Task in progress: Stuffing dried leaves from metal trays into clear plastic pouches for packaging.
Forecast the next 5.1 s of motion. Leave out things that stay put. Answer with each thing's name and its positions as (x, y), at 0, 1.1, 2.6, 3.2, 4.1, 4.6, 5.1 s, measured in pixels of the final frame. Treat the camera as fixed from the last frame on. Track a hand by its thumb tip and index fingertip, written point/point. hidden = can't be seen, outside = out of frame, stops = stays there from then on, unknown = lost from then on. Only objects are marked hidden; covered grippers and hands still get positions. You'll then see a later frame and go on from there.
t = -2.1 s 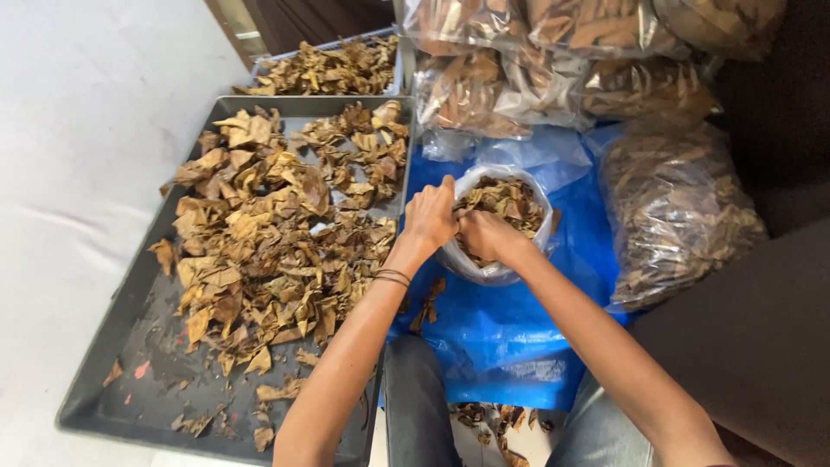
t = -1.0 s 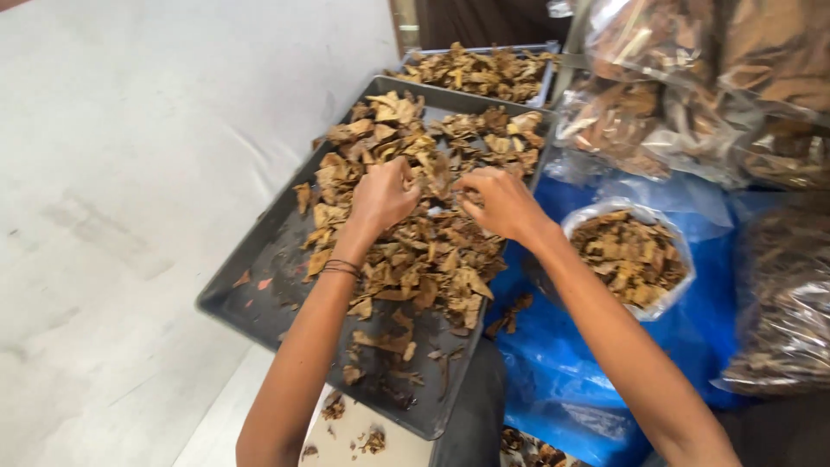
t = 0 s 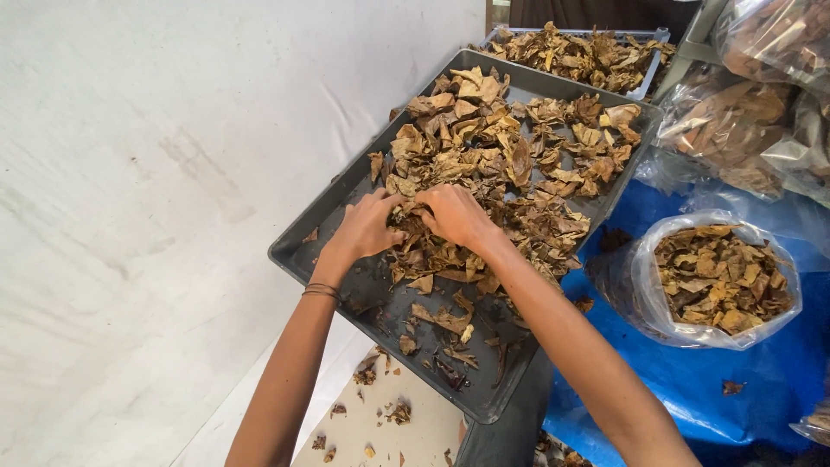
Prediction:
open clear plastic pouch of dried leaves: (713, 280) (713, 280) (713, 280) (713, 280) (713, 280) (713, 280) (695, 281)
handful of dried brown leaves: (407, 218) (394, 231) (641, 140) (720, 261) (717, 274) hidden hidden
left hand: (401, 234)/(403, 202) (385, 237)/(387, 213) (626, 151)/(629, 118) (693, 264)/(700, 248) (709, 305)/(705, 265) (712, 310)/(710, 266) (745, 305)/(754, 278)
right hand: (424, 210)/(416, 199) (416, 246)/(404, 219) (658, 151)/(662, 136) (754, 271)/(746, 252) (739, 291)/(732, 272) (815, 263)/(809, 245) (794, 294)/(786, 290)

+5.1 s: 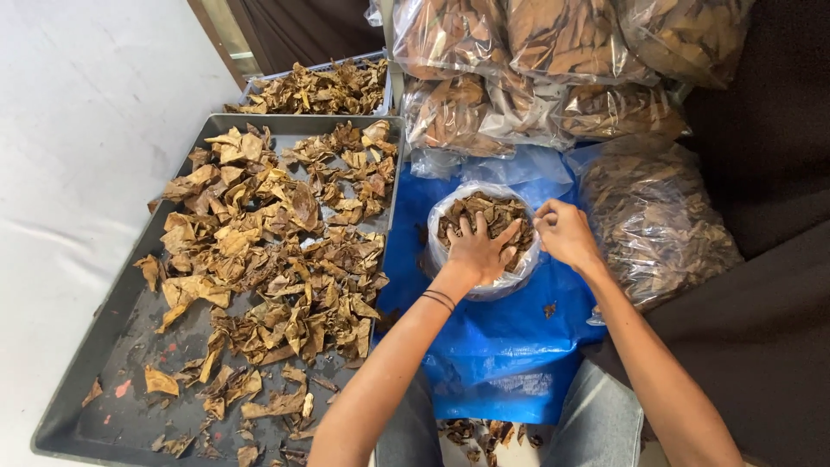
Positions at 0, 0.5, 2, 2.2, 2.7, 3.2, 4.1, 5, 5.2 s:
handful of dried brown leaves: hidden hidden hidden hidden (286, 209) (271, 218) (236, 206) (265, 190) (271, 180)
left hand: (513, 246)/(514, 221) (520, 246)/(517, 230) (491, 226)/(492, 200) (425, 208)/(427, 190) (274, 220)/(268, 206) (255, 242)/(236, 229) (227, 217)/(216, 208) (257, 217)/(239, 188) (268, 195)/(241, 165)
right hand: (538, 222)/(536, 221) (535, 220)/(529, 218) (518, 205)/(527, 196) (465, 197)/(470, 188) (289, 207)/(291, 192) (299, 216)/(297, 200) (245, 208)/(240, 197) (288, 188)/(280, 173) (287, 181)/(281, 165)

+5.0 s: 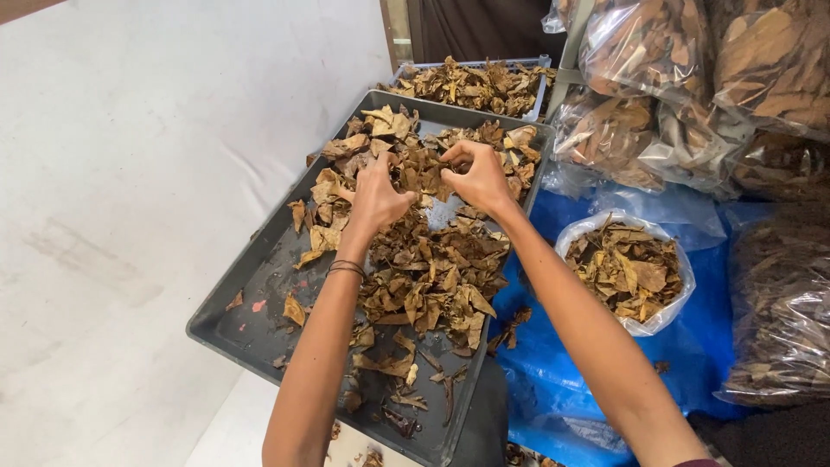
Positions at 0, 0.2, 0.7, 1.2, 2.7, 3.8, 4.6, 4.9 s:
handful of dried brown leaves: (420, 171) (432, 163) (510, 162) (618, 231) hidden hidden hidden hidden
left hand: (408, 194)/(397, 163) (429, 175)/(408, 143) (507, 170)/(486, 141) (603, 236)/(588, 204) (616, 291)/(612, 277) (618, 265)/(615, 244) (593, 279)/(589, 259) (604, 275)/(616, 222)
right hand: (448, 173)/(444, 158) (456, 167)/(451, 151) (533, 164)/(528, 150) (646, 231)/(640, 221) (652, 238)/(655, 214) (617, 276)/(613, 264) (652, 246)/(642, 235) (674, 255)/(689, 244)

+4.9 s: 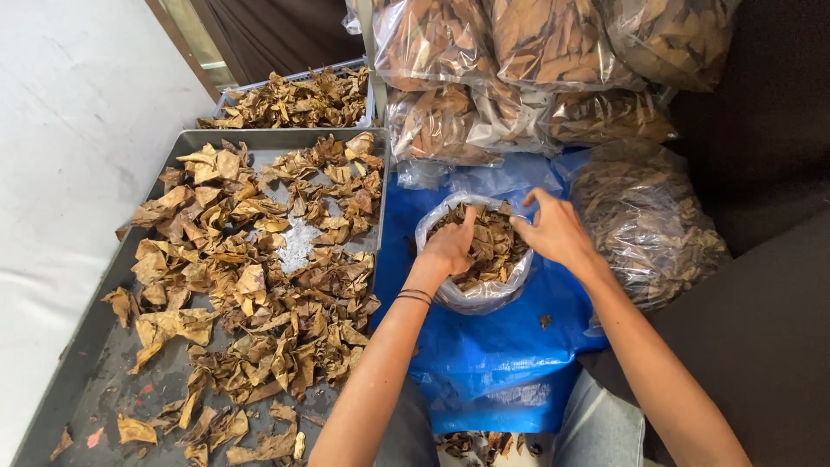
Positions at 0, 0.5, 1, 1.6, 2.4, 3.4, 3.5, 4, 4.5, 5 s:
handful of dried brown leaves: hidden hidden hidden hidden hidden hidden hidden (308, 276) (308, 257) (301, 247)
left hand: (471, 259)/(468, 206) (481, 268)/(492, 212) (508, 241)/(493, 218) (511, 251)/(497, 223) (515, 246)/(503, 218) (382, 231)/(385, 213) (344, 244)/(346, 223) (303, 291)/(302, 269) (284, 267)/(290, 261) (274, 257)/(280, 243)
right hand: (515, 227)/(526, 213) (532, 228)/(528, 216) (529, 227)/(529, 216) (526, 228)/(531, 222) (525, 231)/(529, 219) (428, 233)/(424, 221) (389, 247)/(380, 236) (327, 284)/(318, 272) (321, 253)/(308, 242) (320, 253)/(311, 237)

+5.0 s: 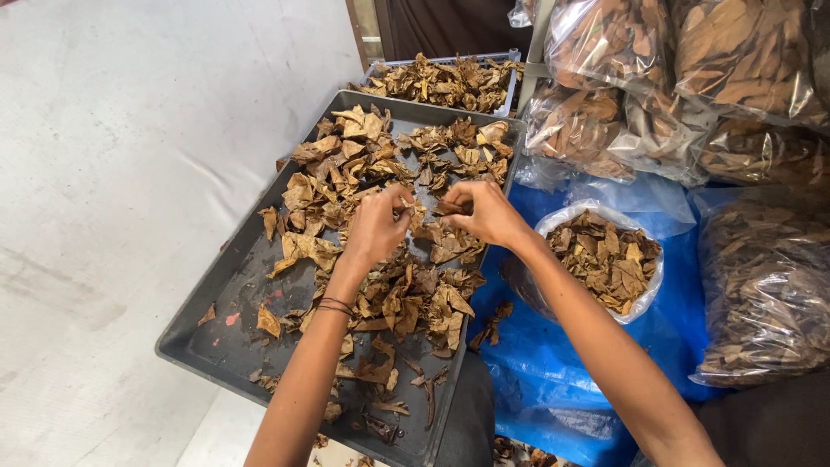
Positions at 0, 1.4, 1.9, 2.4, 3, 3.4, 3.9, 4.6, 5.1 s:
handful of dried brown leaves: (433, 211) (436, 205) (436, 205) (480, 189) (623, 221) (614, 235) (618, 238) hidden hidden
left hand: (407, 214)/(414, 204) (412, 221)/(415, 198) (417, 215)/(422, 189) (467, 194)/(468, 167) (615, 228)/(604, 202) (591, 245)/(591, 219) (610, 269)/(606, 244) (591, 279)/(597, 252) (585, 250)/(591, 232)
right hand: (452, 220)/(446, 205) (463, 215)/(447, 199) (455, 207)/(447, 196) (492, 194)/(477, 182) (643, 234)/(627, 219) (633, 240)/(627, 222) (629, 253)/(629, 222) (627, 271)/(622, 261) (614, 228)/(609, 221)

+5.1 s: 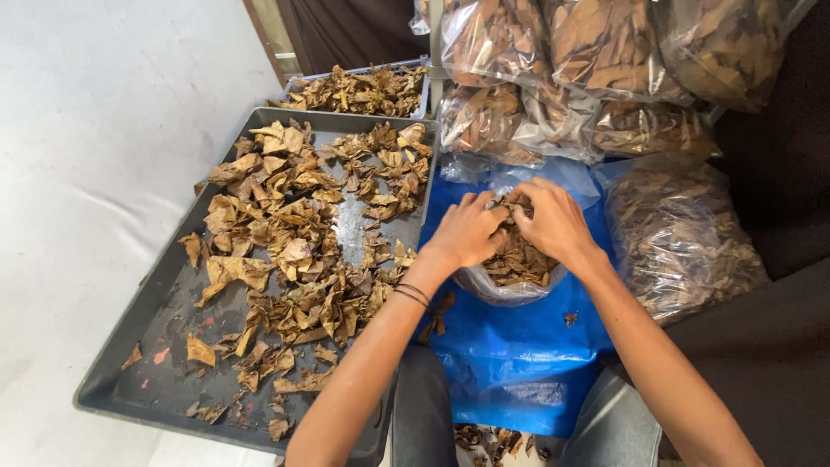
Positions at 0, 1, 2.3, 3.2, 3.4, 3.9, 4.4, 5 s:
handful of dried brown leaves: hidden (320, 316) (329, 265) (437, 205) (481, 202) (497, 228) hidden hidden
left hand: (500, 233)/(504, 216) (294, 325)/(298, 309) (292, 274)/(295, 266) (433, 218)/(424, 194) (471, 216)/(469, 190) (475, 233)/(457, 202) (466, 238)/(454, 222) (461, 241)/(468, 213)
right hand: (520, 210)/(516, 204) (344, 308)/(338, 300) (351, 255)/(337, 241) (442, 207)/(433, 186) (488, 198)/(479, 179) (510, 222)/(495, 211) (483, 258)/(479, 232) (481, 267)/(471, 255)

